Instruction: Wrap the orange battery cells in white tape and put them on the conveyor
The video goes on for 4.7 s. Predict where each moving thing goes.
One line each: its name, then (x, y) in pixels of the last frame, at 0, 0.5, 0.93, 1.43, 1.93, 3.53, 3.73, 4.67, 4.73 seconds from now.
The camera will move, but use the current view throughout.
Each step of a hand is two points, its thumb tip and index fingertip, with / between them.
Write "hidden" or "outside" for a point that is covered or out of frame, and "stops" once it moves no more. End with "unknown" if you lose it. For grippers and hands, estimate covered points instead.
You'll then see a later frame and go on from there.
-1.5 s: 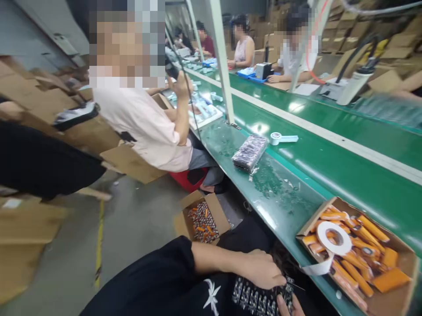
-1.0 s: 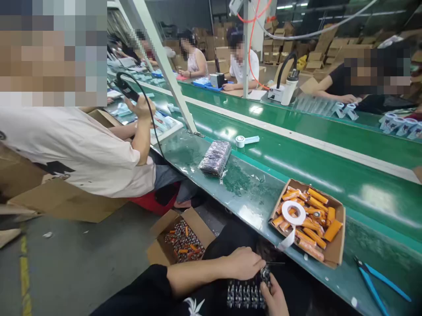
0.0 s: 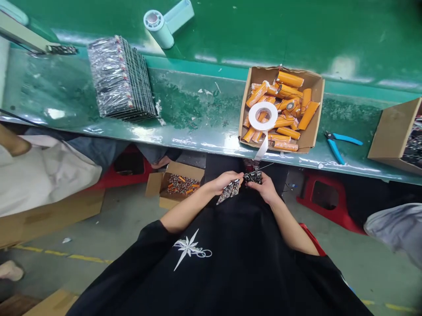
black circuit board panel: (241, 193) (243, 192) (244, 187) (231, 213) (240, 212) (288, 182) outside hidden hidden
bunch of black circuit board strips: (253, 177) (254, 177) (256, 179) (268, 187) outside hidden hidden hidden hidden
right hand: (246, 185)/(249, 177) (245, 186)/(248, 178) (246, 188)/(251, 178) (257, 202)/(263, 188) outside (304, 180)/(291, 180) (419, 181)/(414, 184) (295, 133)/(290, 133) (294, 138)/(291, 133)

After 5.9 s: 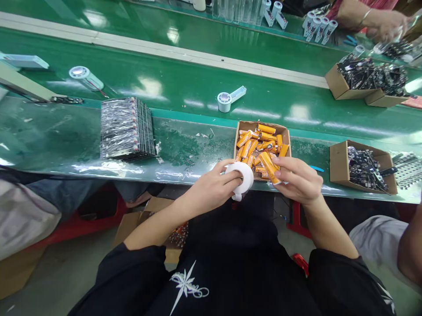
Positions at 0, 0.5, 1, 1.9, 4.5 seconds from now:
white tape roll: (240, 176) (246, 185) (247, 177) (215, 172) (191, 156)
orange battery cell: (269, 167) (271, 175) (264, 176) hidden hidden
light blue handheld fan housing: (230, 98) (230, 98) (230, 98) (230, 98) (271, 114)
left hand: (231, 183)/(239, 183) (240, 187)/(244, 188) (234, 180)/(243, 186) (221, 180)/(224, 174) unknown
right hand: (271, 177)/(272, 176) (274, 187)/(273, 192) (260, 187)/(256, 171) unknown

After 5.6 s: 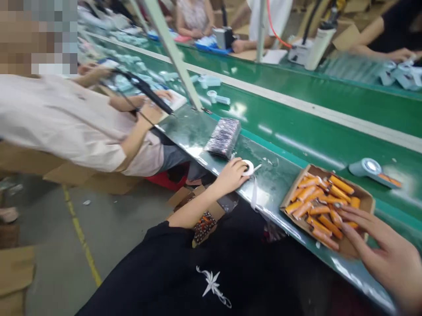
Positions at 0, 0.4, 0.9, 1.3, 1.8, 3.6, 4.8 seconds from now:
white tape roll: (246, 168) (270, 198) (272, 197) (279, 208) (292, 228) (279, 185) (279, 185)
orange battery cell: hidden hidden (318, 221) (318, 218) (312, 234) (350, 240) (355, 176)
light blue handheld fan housing: (218, 97) (218, 97) (218, 97) (218, 97) (218, 97) (281, 119) (351, 172)
left hand: (247, 175)/(248, 170) (274, 213)/(273, 204) (263, 204)/(275, 204) (269, 211)/(281, 216) (278, 225)/(291, 230) (290, 120)/(278, 119) (352, 166)/(352, 168)

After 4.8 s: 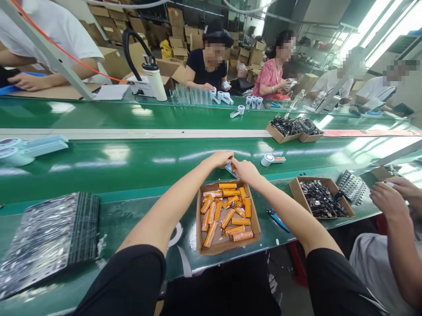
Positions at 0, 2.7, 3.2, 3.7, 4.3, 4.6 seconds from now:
white tape roll: (174, 233) hidden (164, 230) (162, 237) (212, 263) (221, 269)
orange battery cell: (233, 167) (284, 160) stops
orange battery cell: hidden hidden hidden (242, 207) (241, 254) (241, 255)
light blue handheld fan housing: (229, 167) (277, 162) stops
right hand: (233, 171)/(231, 162) (230, 217)/(243, 229) unknown

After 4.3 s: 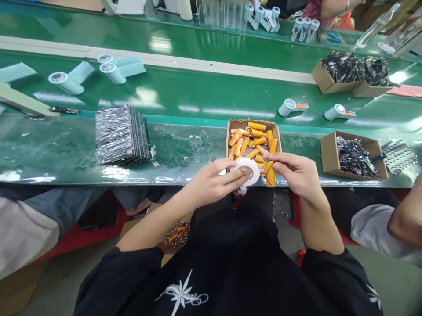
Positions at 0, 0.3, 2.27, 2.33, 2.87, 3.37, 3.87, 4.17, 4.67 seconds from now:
white tape roll: (245, 171) (248, 177) hidden (288, 208) (264, 191) (269, 165) (217, 162) (191, 152) (191, 152)
orange battery cell: (270, 173) (267, 177) (303, 214) (309, 222) (289, 197) (306, 162) (333, 152) (304, 164) (320, 179)
light blue handheld fan housing: (122, 69) (122, 69) (122, 69) (122, 69) (122, 69) (122, 69) (122, 69) (122, 69) (198, 91)
right hand: (270, 163)/(265, 158) (267, 170)/(258, 161) (318, 208)/(330, 211) (326, 212)/(336, 214) (289, 201)/(281, 185) (302, 166)/(299, 155) (323, 150)/(328, 145) (303, 161)/(312, 153) (320, 177)/(326, 168)

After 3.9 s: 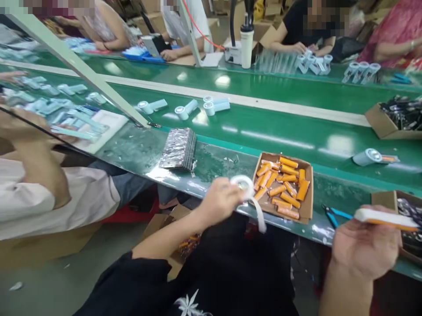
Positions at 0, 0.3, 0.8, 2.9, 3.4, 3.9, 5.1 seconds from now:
white tape roll: (241, 187) (222, 170) (222, 170) hidden hidden hidden (252, 201)
orange battery cell: (386, 220) (343, 220) (366, 247) hidden (321, 136) stops
light blue handheld fan housing: (216, 104) (216, 104) (247, 115) hidden (318, 146) stops
left hand: (242, 197)/(248, 193) (236, 142)/(233, 139) (241, 116)/(244, 119) unknown
right hand: (369, 214)/(378, 210) (340, 218)/(354, 211) (364, 246)/(376, 236) unknown

